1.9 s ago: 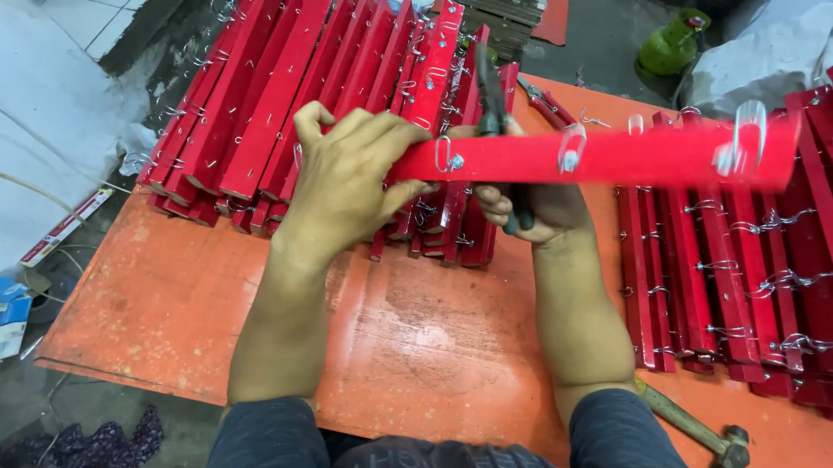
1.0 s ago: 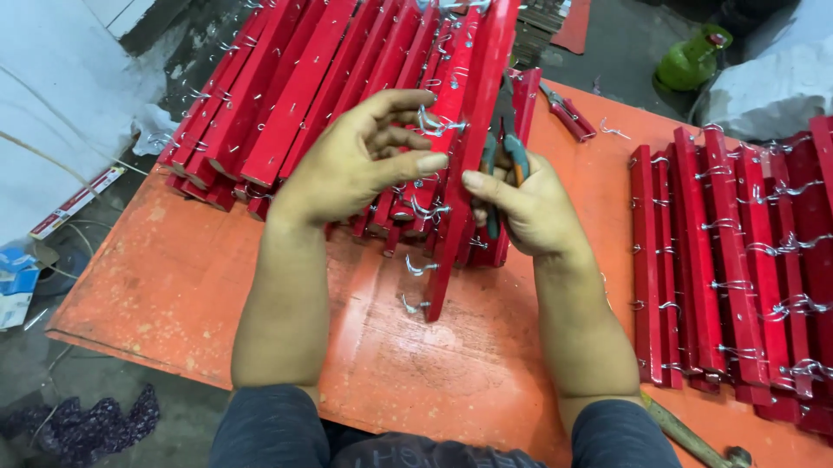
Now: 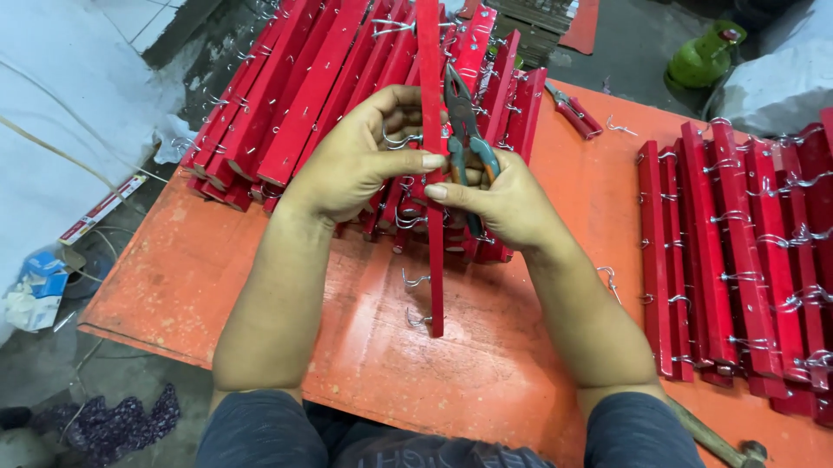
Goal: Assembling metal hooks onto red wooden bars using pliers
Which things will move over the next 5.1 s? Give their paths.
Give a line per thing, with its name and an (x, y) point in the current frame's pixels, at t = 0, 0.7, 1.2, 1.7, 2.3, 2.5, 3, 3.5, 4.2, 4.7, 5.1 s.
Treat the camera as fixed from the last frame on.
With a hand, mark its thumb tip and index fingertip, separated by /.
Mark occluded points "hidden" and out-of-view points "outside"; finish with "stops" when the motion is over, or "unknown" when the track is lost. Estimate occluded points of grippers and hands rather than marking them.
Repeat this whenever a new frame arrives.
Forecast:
red wooden bar with metal hooks: (432, 149) (446, 147) (438, 146) (432, 148) (404, 149) (404, 154) (407, 160) (407, 160) (393, 156) (425, 150) (444, 148)
pliers with teal handles: (465, 134) (476, 135) (468, 135) (464, 134) (488, 152) (499, 160) (493, 162) (491, 153) (435, 200) (463, 148) (470, 149)
left hand: (440, 161)/(440, 102) (426, 135)/(409, 147) (417, 143)/(405, 154) (431, 161)/(433, 112) (420, 163)/(416, 111) (433, 168)/(428, 123) (435, 172)/(427, 131) (432, 171)/(424, 128) (419, 156)/(406, 110) (456, 145)/(433, 101) (375, 37)/(386, 7)
right hand: (428, 191)/(464, 186) (443, 180)/(456, 168) (442, 184)/(455, 178) (429, 184)/(442, 170) (493, 181)/(500, 194) (512, 182)/(520, 193) (505, 179)/(518, 196) (496, 168)/(528, 182) (439, 193)/(429, 232) (441, 195)/(445, 163) (434, 197)/(446, 175)

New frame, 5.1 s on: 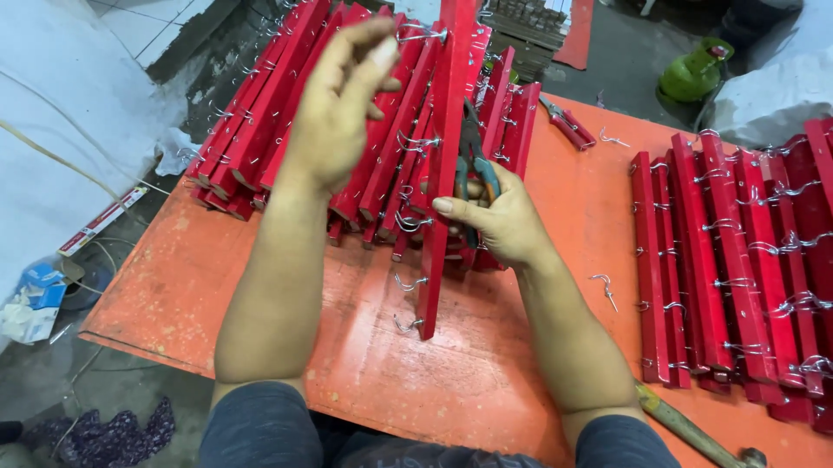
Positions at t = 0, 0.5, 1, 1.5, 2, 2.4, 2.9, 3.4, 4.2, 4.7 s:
red wooden bar with metal hooks: (446, 159) (438, 159) (433, 160) (427, 166) (414, 168) (395, 168) (387, 165) stops
pliers with teal handles: (471, 160) (463, 163) (460, 164) (453, 170) (445, 170) (499, 96) (461, 59) (453, 50) (444, 74) (412, 119)
left hand: (382, 55)/(392, 27) (411, 21)/(397, 52) (350, 4)/(401, 3) outside (433, 68)/(416, 14) (410, 77)/(387, 22) (387, 61)/(374, 18) (385, 60)/(378, 16) (379, 62)/(370, 14) (382, 55)/(373, 20)
right hand: (437, 205)/(448, 184) (430, 211)/(444, 190) (426, 216)/(442, 194) (420, 224)/(446, 202) (414, 224)/(432, 191) (511, 108)/(510, 133) (466, 63)/(445, 68) (458, 54)/(451, 73) (421, 28)/(465, 100) (403, 105)/(407, 152)

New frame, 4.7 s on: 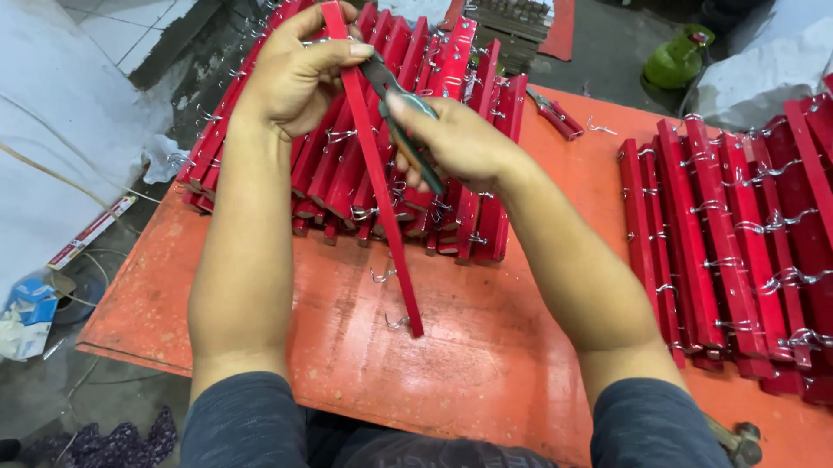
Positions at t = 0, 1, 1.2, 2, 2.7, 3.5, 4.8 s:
red wooden bar with metal hooks: (374, 162) (441, 182) (483, 193) (509, 169) (505, 160) (498, 161) (477, 153)
pliers with teal handles: (400, 114) (530, 175) (543, 147) (535, 137) (533, 141) (522, 151) (582, 187)
left hand: (367, 52)/(356, 17) (290, 100)/(388, 101) (430, 134)/(454, 130) (506, 204)/(486, 198) (515, 182)/(502, 178) (504, 174)/(494, 169) (525, 180)/(517, 160)
right hand: (390, 100)/(396, 147) (514, 225)/(535, 202) (536, 189)/(536, 149) (529, 159)/(530, 127) (507, 148)/(519, 145) (504, 155)/(517, 149) (569, 210)/(577, 194)

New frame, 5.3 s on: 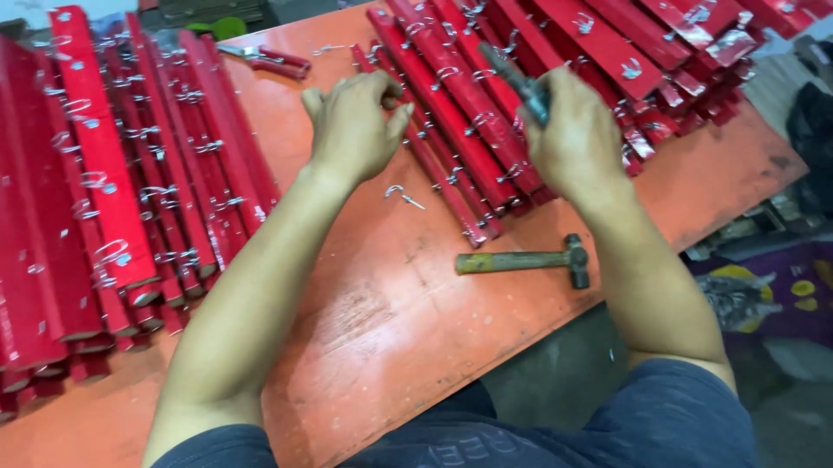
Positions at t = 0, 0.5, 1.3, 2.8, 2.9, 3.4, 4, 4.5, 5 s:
pliers with teal handles: (523, 88) (683, 41) (695, 49) (629, 89) (604, 101) (396, 163) (354, 180) (322, 189) (267, 221)
red wooden bar with metal hooks: (635, 26) (635, 26) (638, 18) (542, 42) (509, 56) (342, 149) (262, 222) (254, 241) (217, 269)
small metal hook: (404, 196) (404, 196) (404, 196) (404, 196) (404, 196) (404, 196) (362, 218) (310, 245) (270, 277)
left hand: (406, 108)/(398, 103) (582, 2)/outside outside (500, 6)/(483, 2) (475, 22)/(453, 19) (337, 164)/(335, 114) (269, 260)/(258, 213) (260, 278)/(245, 236) (234, 306)/(216, 259)
right hand: (521, 114)/(542, 96) (687, 63)/(709, 47) (683, 62)/(706, 73) (604, 97)/(603, 120) (578, 116)/(575, 132) (404, 196)/(417, 183) (372, 214)/(365, 199) (300, 247)/(299, 218) (257, 287)/(249, 259)

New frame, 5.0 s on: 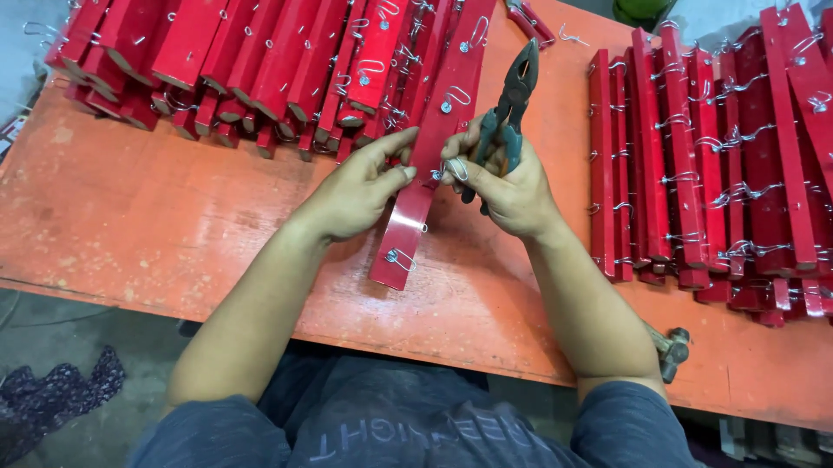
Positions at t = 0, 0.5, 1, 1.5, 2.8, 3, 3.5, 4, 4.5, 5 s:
pliers with teal handles: (506, 121) (479, 116) (414, 138) (451, 112) (490, 53) (447, 70) (399, 98) (397, 115) (389, 164) (393, 159)
red wooden bar with metal hooks: (439, 130) (419, 128) (419, 133) (404, 124) (438, 101) (410, 108) (369, 150) (366, 161) (358, 153) (365, 158)
small metal hook: (452, 170) (426, 169) (404, 186) (383, 169) (383, 203) (363, 231) (339, 243) (334, 251) (325, 245) (331, 249)
left hand: (414, 171)/(425, 127) (399, 178)/(411, 125) (392, 160)/(403, 133) (378, 147)/(392, 118) outside outside outside outside outside outside
right hand: (452, 166)/(465, 142) (428, 163)/(437, 140) (408, 184)/(396, 157) (434, 159)/(426, 131) (444, 80)/(441, 60) (406, 105)/(404, 85) (370, 137)/(381, 131) (387, 134)/(389, 149) (362, 171)/(358, 169) (364, 156)/(358, 166)

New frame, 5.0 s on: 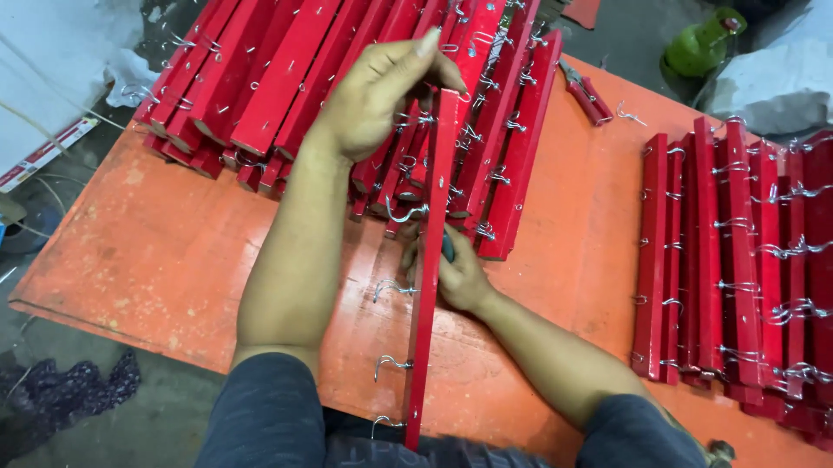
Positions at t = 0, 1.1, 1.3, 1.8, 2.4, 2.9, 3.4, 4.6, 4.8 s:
pliers with teal handles: (446, 244) (483, 187) (483, 182) (481, 180) (481, 185) (507, 186) (500, 191) (469, 203) (459, 212)
red wooden bar with metal hooks: (431, 266) (425, 267) (426, 267) (427, 268) (430, 274) (429, 276) (432, 286) (422, 281) (425, 282)
small metal hook: (391, 364) (388, 368) (390, 365) (391, 366) (396, 369) (398, 371) (403, 377) stops
left hand: (431, 38)/(462, 87) (424, 80)/(453, 93) (425, 75)/(451, 98) (426, 65)/(452, 90) (436, 59)/(462, 102) (414, 47)/(457, 101) (453, 90)/(455, 121) (449, 87)/(441, 110) (453, 86)/(442, 110)
right hand: (419, 240)/(411, 245) (475, 202)/(474, 209) (474, 202)/(483, 208) (474, 191)/(473, 193) (473, 189)/(471, 193) (518, 196)/(503, 209) (516, 199)/(491, 204) (489, 177)/(480, 246) (482, 185)/(465, 257)

